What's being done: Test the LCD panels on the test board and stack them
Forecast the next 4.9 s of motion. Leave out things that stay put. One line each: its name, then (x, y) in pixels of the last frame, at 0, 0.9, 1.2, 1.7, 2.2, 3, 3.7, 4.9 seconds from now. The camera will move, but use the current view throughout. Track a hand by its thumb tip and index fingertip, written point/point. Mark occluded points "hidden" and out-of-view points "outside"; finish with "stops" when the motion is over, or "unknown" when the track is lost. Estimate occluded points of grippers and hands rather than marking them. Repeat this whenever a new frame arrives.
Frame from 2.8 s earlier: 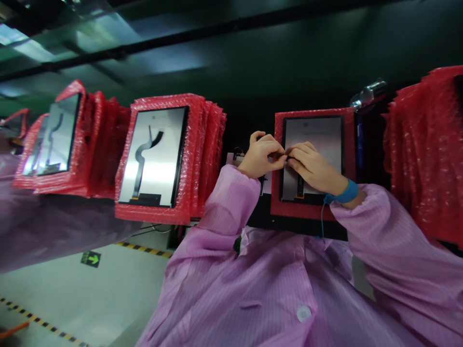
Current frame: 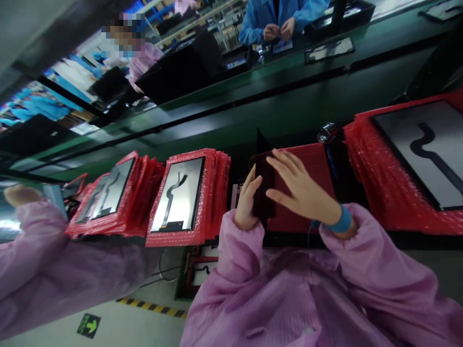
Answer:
LCD panel with black ribbon cable: (263, 178) (274, 178) (274, 179) (273, 184) (273, 180) (269, 179) (273, 177) (270, 182)
right hand: (262, 194)/(260, 161) (284, 170)/(262, 160) (283, 171)/(261, 161) (279, 174)/(260, 160) (277, 174)/(259, 160) (277, 173)/(258, 159) (279, 172)/(264, 158) (274, 171)/(257, 159)

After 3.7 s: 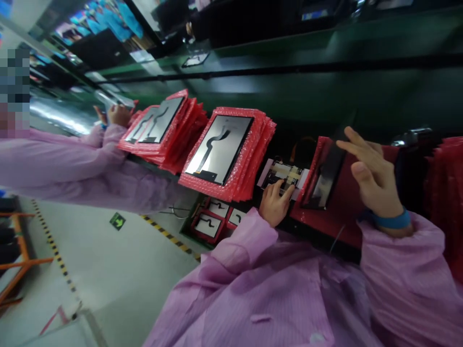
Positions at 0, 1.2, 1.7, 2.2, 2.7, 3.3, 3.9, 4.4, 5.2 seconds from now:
LCD panel with black ribbon cable: (329, 169) (327, 172) (329, 166) (334, 163) (334, 163) (336, 163) (356, 174) (350, 184) (346, 181)
left hand: (287, 197)/(293, 186) (284, 195)/(289, 186) (283, 196)/(293, 188) (281, 196)/(292, 188) (283, 198)/(293, 188) (283, 199)/(289, 188) (287, 196)/(290, 186) (316, 147)/(314, 145) (314, 169)/(311, 175)
right hand: (351, 165)/(336, 143) (341, 162)/(323, 141) (340, 162)/(319, 140) (341, 162)/(320, 140) (341, 160)/(318, 139) (342, 160)/(319, 139) (372, 170)/(356, 149) (376, 180)/(366, 171) (320, 175)/(316, 176)

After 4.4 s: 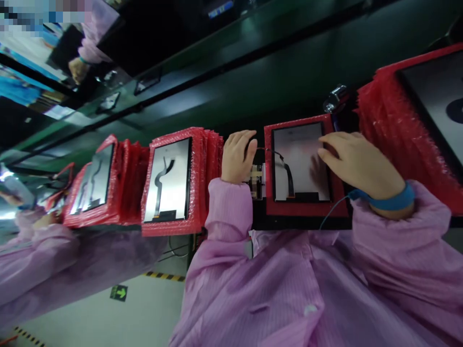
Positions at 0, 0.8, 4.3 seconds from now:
LCD panel with black ribbon cable: (300, 162) (298, 160) (192, 226)
stack of LCD panels in red bubble wrap: (178, 180) (178, 180) (206, 225)
left hand: (253, 143)/(255, 140) (268, 161)/(268, 167) (172, 242)/(200, 234)
right hand: (316, 151)/(309, 144) (274, 165)/(272, 167) (199, 218)/(213, 196)

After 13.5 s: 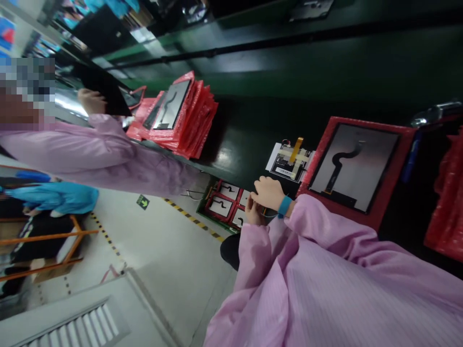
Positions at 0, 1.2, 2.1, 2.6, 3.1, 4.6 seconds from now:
left hand: (258, 195)/(258, 192) (261, 229)/(268, 233) (323, 186)/(332, 181) (280, 153)/(295, 143) (286, 148)/(306, 141) (324, 158)/(315, 165)
right hand: (253, 192)/(257, 189) (283, 197)/(287, 199) (359, 159)/(370, 142) (345, 158)/(342, 143) (360, 152)/(346, 147) (329, 160)/(324, 166)

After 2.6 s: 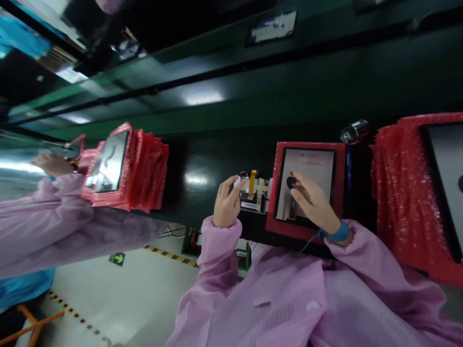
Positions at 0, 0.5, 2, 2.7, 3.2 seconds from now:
left hand: (235, 194)/(246, 182) (241, 185)/(257, 176) (275, 192)/(271, 197) stops
right hand: (291, 191)/(287, 174) (301, 185)/(290, 179) (280, 193)/(279, 198) (279, 194)/(277, 197) (277, 195)/(276, 197)

